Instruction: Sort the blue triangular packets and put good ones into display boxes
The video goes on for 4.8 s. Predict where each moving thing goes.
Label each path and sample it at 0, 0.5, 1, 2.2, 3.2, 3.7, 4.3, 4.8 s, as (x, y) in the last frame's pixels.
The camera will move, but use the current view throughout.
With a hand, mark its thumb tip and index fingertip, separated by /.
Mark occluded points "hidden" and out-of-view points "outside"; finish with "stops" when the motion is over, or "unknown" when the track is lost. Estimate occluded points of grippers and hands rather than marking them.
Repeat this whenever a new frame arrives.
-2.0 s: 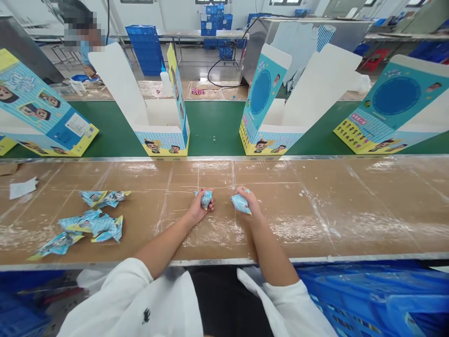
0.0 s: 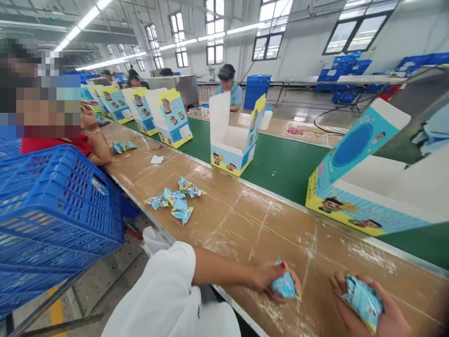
blue triangular packet: (284, 285) (281, 304) (281, 264) (321, 239) hidden hidden hidden hidden
blue triangular packet: (359, 299) (349, 295) (361, 282) (323, 253) hidden hidden hidden hidden
left hand: (275, 248)/(287, 276) (281, 293)/(283, 288) (274, 257)/(276, 245) (273, 254)/(271, 223) (271, 253)/(278, 236) (327, 329)/(355, 328) outside outside

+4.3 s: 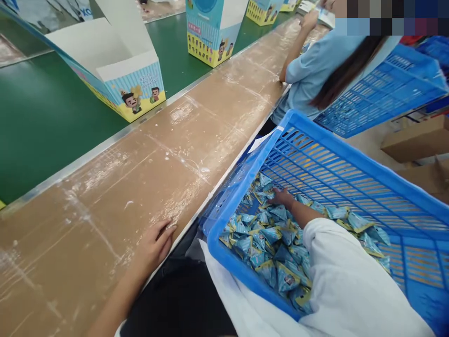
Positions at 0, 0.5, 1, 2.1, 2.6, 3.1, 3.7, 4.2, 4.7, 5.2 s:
handful of blue triangular packets: hidden hidden (321, 147) (150, 198) stops
left hand: (169, 235)/(175, 227) (168, 230)/(174, 224) (167, 230)/(170, 221) (162, 223)/(133, 205) (160, 225)/(130, 204) (158, 224)/(130, 205) (160, 228)/(138, 209) (164, 229)/(128, 214) (168, 225)/(130, 215) (163, 231)/(128, 214)
right hand: (265, 201)/(274, 190) (270, 211)/(267, 206) (302, 149)/(306, 148) (348, 207)/(366, 208) (332, 242)/(355, 239) unknown

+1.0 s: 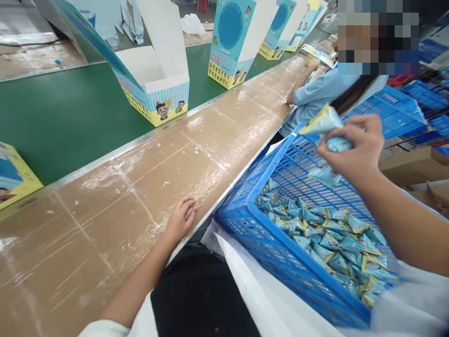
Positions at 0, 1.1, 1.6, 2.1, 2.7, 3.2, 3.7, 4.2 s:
handful of blue triangular packets: (328, 142) (180, 181) stops
left hand: (194, 209)/(196, 202) (189, 204)/(168, 184) (187, 205)/(165, 184) (185, 205)/(164, 184) (188, 207)/(173, 188) (190, 209)/(167, 189) (192, 207)/(169, 190) (189, 211)/(167, 189)
right hand: (314, 144)/(317, 143) (348, 205)/(363, 206) (335, 242)/(355, 242) unknown

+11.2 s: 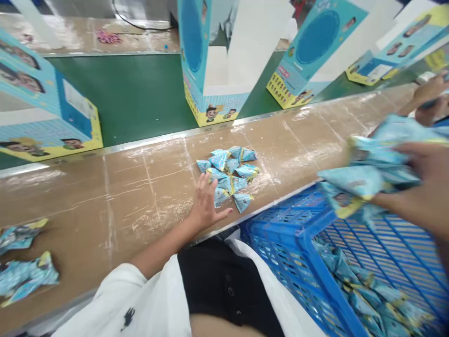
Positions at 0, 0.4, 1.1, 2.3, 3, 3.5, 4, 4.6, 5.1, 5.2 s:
handful of blue triangular packets: (372, 173) (204, 175) (197, 185) stops
blue triangular packet: hidden hidden hidden (88, 181) (118, 201) (172, 198) (124, 186) (155, 169) (128, 134) (126, 127)
blue triangular packet: hidden hidden (187, 160) (249, 107) (215, 150) (185, 124) (188, 143) (184, 151) (170, 148) (166, 145)
open blue and yellow display box: (218, 80) (218, 80) (218, 80) (218, 80) (218, 80) (176, 97) (170, 99) (157, 103) (137, 103) (131, 105)
left hand: (231, 210)/(216, 181) (205, 204)/(182, 177) (178, 176)/(154, 152) (112, 165)/(93, 147) (131, 200)/(130, 183) (179, 209)/(179, 191) (127, 199)/(153, 186) (163, 165)/(159, 148) (111, 126)/(126, 125) (114, 122)/(118, 120)
right hand: (356, 188)/(374, 152) (205, 186)/(194, 170) (204, 158)/(203, 161) (223, 133)/(222, 133) (207, 153)/(203, 151) (182, 128)/(179, 122) (184, 146)/(177, 139) (177, 156)/(172, 150) (158, 156)/(158, 152) (152, 147)/(154, 145)

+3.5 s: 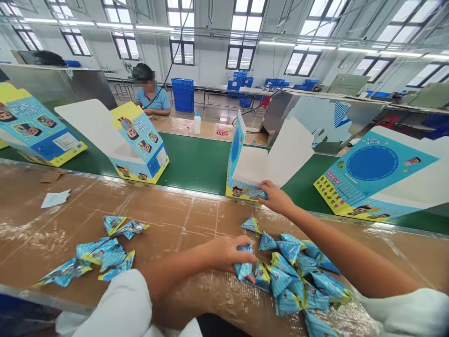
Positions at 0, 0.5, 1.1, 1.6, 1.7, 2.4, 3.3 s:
blue triangular packet: (244, 263) (217, 229) (231, 223) (227, 191) (227, 186) (220, 185) hidden
blue triangular packet: (262, 195) (260, 211) (256, 218) (248, 212) (246, 208) (231, 187) hidden
open blue and yellow display box: (255, 170) (252, 171) (245, 173) (237, 172) (233, 172) (223, 170) (223, 170)
blue triangular packet: (239, 265) (239, 265) (239, 265) (239, 265) (239, 265) (239, 265) (230, 224)
blue triangular packet: (251, 225) (251, 225) (251, 225) (251, 225) (251, 225) (251, 225) (283, 214)
left hand: (251, 282)/(250, 259) (223, 244)/(231, 240) (243, 225)/(238, 207) (224, 183)/(226, 183) (226, 182)/(222, 179) (238, 214)/(239, 214) (225, 229)/(223, 216)
right hand: (260, 197)/(257, 191) (256, 213)/(251, 204) (250, 220)/(245, 212) (238, 214)/(237, 210) (238, 206)/(238, 204) (244, 210)/(244, 214) (298, 219)/(294, 204)

